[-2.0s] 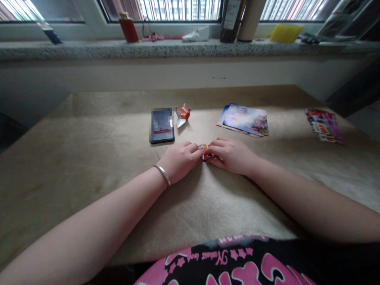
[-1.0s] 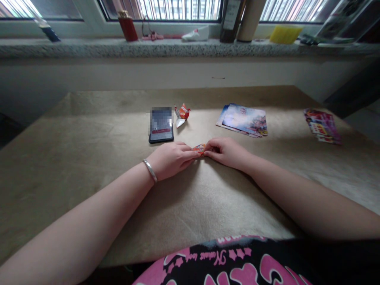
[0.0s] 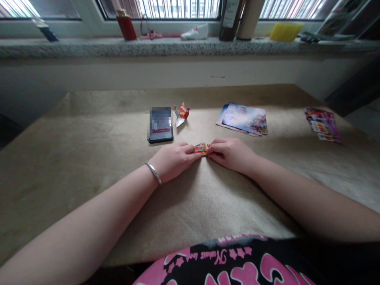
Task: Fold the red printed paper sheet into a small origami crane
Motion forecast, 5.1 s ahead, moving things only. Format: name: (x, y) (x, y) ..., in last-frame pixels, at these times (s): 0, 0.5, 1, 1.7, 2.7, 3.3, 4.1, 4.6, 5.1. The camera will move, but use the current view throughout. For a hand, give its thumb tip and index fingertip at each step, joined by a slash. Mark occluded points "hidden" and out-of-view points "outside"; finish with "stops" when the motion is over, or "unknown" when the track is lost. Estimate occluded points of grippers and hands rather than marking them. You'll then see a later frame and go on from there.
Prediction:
left hand: (195, 159)/(202, 157) (196, 159)/(202, 157) (197, 160)/(199, 158) (196, 159)/(195, 161) (194, 160)/(193, 160) (198, 162)/(199, 161) (196, 160)/(200, 158) (197, 158)/(201, 156) (196, 157)/(201, 154)
right hand: (209, 155)/(206, 157) (210, 156)/(207, 157) (210, 156)/(205, 158) (212, 156)/(210, 159) (218, 156)/(217, 160) (214, 158)/(211, 160) (217, 150)/(211, 149) (215, 154)/(210, 157) (216, 153)/(207, 153)

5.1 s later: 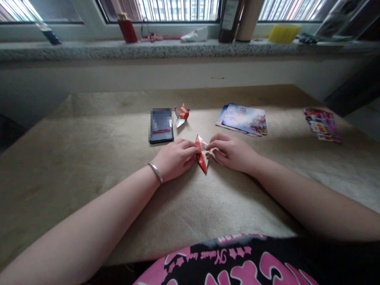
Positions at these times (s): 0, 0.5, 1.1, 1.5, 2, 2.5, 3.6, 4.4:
right hand: (215, 153)/(207, 153) (209, 155)/(207, 155) (209, 158)/(205, 158) (210, 156)/(205, 155) (211, 158)/(207, 156) (210, 156)/(205, 157) (205, 157)/(206, 158) (206, 153)/(205, 155)

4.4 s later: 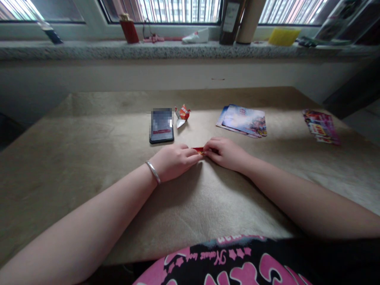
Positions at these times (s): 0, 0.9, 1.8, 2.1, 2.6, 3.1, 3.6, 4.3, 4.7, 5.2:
left hand: (195, 161)/(199, 159) (195, 159)/(201, 155) (196, 158)/(200, 156) (194, 159)/(198, 157) (195, 159)/(199, 157) (196, 159)/(195, 160) (193, 160)/(190, 163) (192, 160)/(190, 161) (193, 158)/(193, 159) (194, 157)/(195, 157)
right hand: (206, 153)/(205, 155) (207, 155)/(206, 156) (209, 154)/(208, 157) (210, 155)/(204, 157) (210, 157)/(205, 159) (212, 156)/(205, 159) (214, 157)/(209, 159) (220, 156)/(216, 159) (211, 157)/(211, 154) (209, 157)/(205, 156)

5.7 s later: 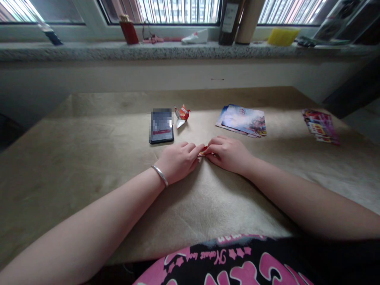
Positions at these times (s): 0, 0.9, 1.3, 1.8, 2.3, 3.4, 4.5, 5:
left hand: (199, 158)/(202, 150) (200, 154)/(197, 155) (197, 152)/(197, 150) (197, 152)/(198, 150) (196, 152)/(198, 150) (198, 154)/(193, 158) (195, 153)/(196, 153) (195, 153)/(197, 155)
right hand: (207, 155)/(206, 155) (206, 150)/(205, 151) (206, 146)/(203, 148) (205, 147)/(204, 148) (205, 151)/(206, 150) (209, 153)/(210, 154) (217, 152)/(217, 153) (209, 155)/(208, 155)

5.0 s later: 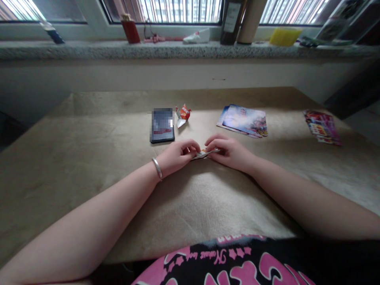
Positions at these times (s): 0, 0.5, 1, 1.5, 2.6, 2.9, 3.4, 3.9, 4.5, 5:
left hand: (196, 153)/(198, 155) (199, 154)/(200, 151) (196, 152)/(200, 151) (196, 154)/(199, 153) (202, 161)/(203, 161) (202, 161)/(204, 159) (200, 167)/(206, 157) (201, 168)/(206, 158) (201, 164)/(205, 157) (200, 163)/(201, 158)
right hand: (211, 155)/(209, 155) (210, 150)/(208, 151) (210, 152)/(205, 151) (204, 151)/(207, 153) (210, 152)/(210, 151) (211, 151)/(209, 152) (212, 152)/(207, 152) (210, 152)/(206, 150) (206, 153)/(203, 147) (210, 154)/(207, 156)

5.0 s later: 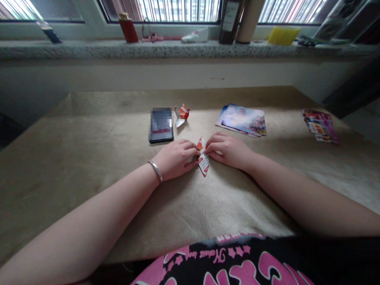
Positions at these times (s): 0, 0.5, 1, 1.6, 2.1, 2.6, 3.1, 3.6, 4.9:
left hand: (198, 162)/(200, 157) (198, 158)/(199, 158) (198, 158)/(199, 158) (200, 159)/(198, 159) (198, 156)/(198, 158) (199, 158)/(197, 157) (199, 155)/(197, 155) (199, 155)/(196, 154) (197, 152)/(193, 155)

